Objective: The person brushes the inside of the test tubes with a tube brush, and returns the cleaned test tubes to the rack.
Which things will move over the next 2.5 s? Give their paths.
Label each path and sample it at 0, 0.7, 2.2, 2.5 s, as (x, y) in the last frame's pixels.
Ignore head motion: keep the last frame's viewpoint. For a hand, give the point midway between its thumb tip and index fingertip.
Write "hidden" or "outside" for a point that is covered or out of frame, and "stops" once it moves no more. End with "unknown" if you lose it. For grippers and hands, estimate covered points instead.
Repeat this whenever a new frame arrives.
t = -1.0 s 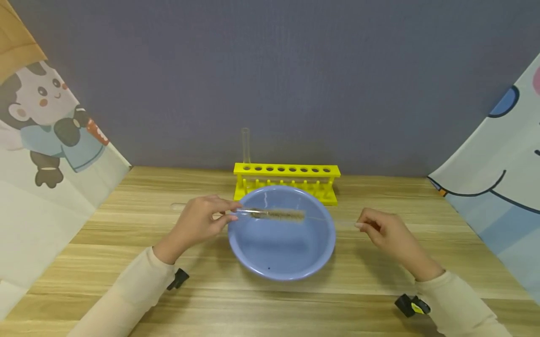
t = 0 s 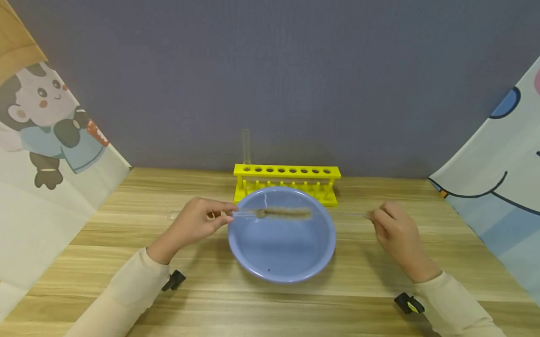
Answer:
clear glass test tube: (214, 214) (218, 210) (265, 138) hidden
wire tube brush with tan bristles: (304, 213) (307, 217) (299, 229) hidden
left hand: (236, 217) (231, 210) (271, 128) unknown
right hand: (375, 218) (376, 218) (361, 219) unknown

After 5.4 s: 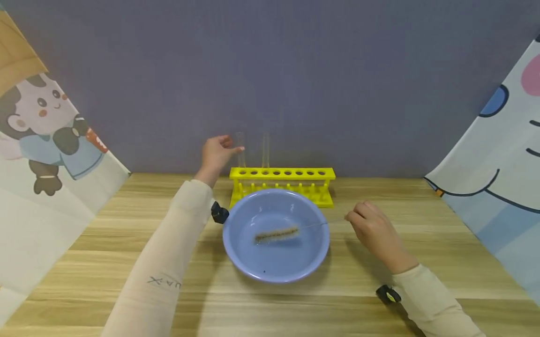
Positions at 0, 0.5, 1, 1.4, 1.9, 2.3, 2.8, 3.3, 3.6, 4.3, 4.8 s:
clear glass test tube: (242, 164) (243, 164) (247, 154) (244, 138) (224, 125) (226, 142) (225, 177) (226, 208) (227, 214) (209, 220) (211, 224)
wire tube brush with tan bristles: (293, 231) (295, 230) (299, 218) (299, 218) (292, 236) (291, 237) (291, 242) (289, 235) (290, 235) (301, 224) (307, 219)
left hand: (238, 141) (245, 158) (247, 147) (242, 126) (229, 118) (231, 136) (233, 179) (235, 209) (235, 216) (223, 220) (225, 224)
right hand: (353, 218) (355, 219) (356, 206) (353, 205) (351, 227) (350, 229) (351, 228) (349, 228) (356, 228) (368, 216) (378, 213)

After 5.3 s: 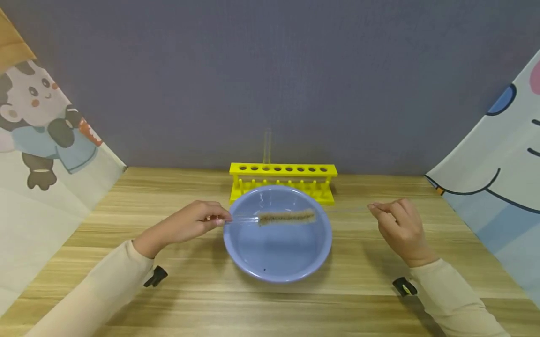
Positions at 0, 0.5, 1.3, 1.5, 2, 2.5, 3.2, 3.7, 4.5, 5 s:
clear glass test tube: (215, 221) (217, 218) (214, 211) (214, 211) (213, 210) (213, 208) (211, 213) (213, 215) (231, 224) (233, 224)
wire tube brush with tan bristles: (308, 216) (306, 214) (304, 215) (305, 217) (301, 221) (297, 222) (289, 218) (286, 215) (284, 219) (281, 221)
left hand: (228, 223) (230, 220) (231, 215) (231, 215) (233, 217) (232, 214) (235, 216) (236, 218) (243, 226) (247, 227)
right hand: (379, 208) (374, 212) (369, 222) (372, 227) (366, 233) (359, 236) (348, 229) (346, 224) (352, 215) (348, 217)

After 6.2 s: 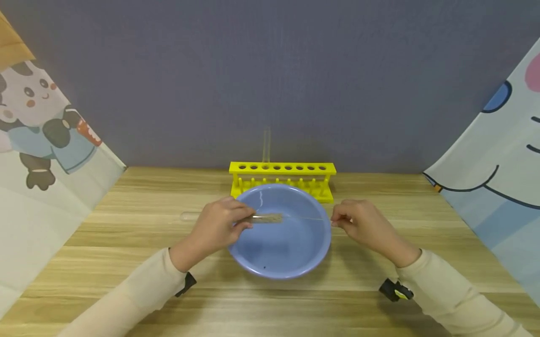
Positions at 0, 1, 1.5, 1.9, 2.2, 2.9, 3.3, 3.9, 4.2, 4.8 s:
clear glass test tube: (230, 218) (238, 218) (240, 222) (246, 227) (247, 228) (246, 225) (248, 224) (249, 227) (247, 228) (251, 232)
wire tube brush with tan bristles: (277, 218) (270, 218) (266, 222) (261, 225) (259, 227) (254, 225) (251, 224) (250, 227) (249, 228) (253, 231)
left hand: (256, 222) (263, 221) (265, 224) (266, 230) (266, 231) (274, 232) (277, 231) (279, 231) (277, 232) (272, 235)
right hand: (337, 227) (332, 225) (330, 226) (324, 222) (321, 223) (320, 230) (312, 236) (314, 233) (317, 230) (318, 230)

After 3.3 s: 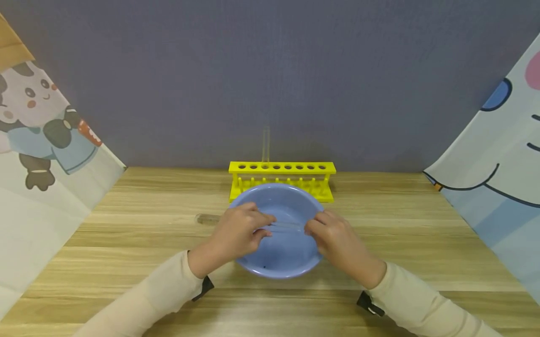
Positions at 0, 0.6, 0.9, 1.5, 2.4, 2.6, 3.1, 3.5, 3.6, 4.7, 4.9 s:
wire tube brush with tan bristles: (251, 224) (250, 226) (249, 227) (253, 230) (260, 230) (260, 231) (262, 227) (264, 227) (265, 226) (267, 221) (267, 222)
left hand: (276, 230) (279, 231) (277, 231) (271, 234) (268, 236) (268, 237) (267, 234) (264, 229) (264, 227) stops
right hand: (312, 235) (314, 232) (316, 229) (318, 229) (323, 230) (325, 230) (328, 234) (333, 233) (333, 233) (327, 222) (327, 221)

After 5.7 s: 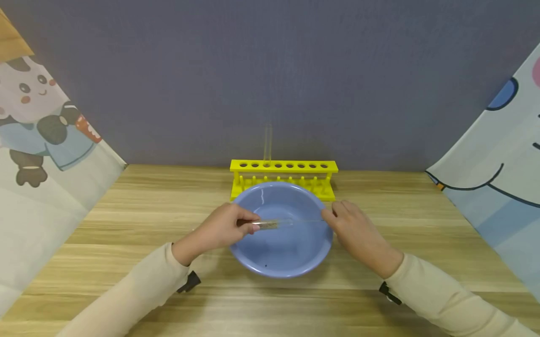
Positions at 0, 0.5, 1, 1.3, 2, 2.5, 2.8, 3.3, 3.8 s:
clear glass test tube: (243, 227) (241, 220) (238, 216) (237, 215) (235, 214) (233, 217) (231, 219) (229, 222) (227, 222)
wire tube brush with tan bristles: (273, 224) (276, 222) (279, 221) (280, 222) (283, 224) (286, 222) (289, 221) (291, 219) (295, 218)
left hand: (261, 227) (261, 223) (259, 220) (256, 218) (254, 217) (251, 219) (250, 222) (242, 226) (237, 226)
right hand: (337, 221) (344, 220) (345, 222) (341, 224) (346, 231) (351, 228) (355, 224) (362, 220) (366, 218)

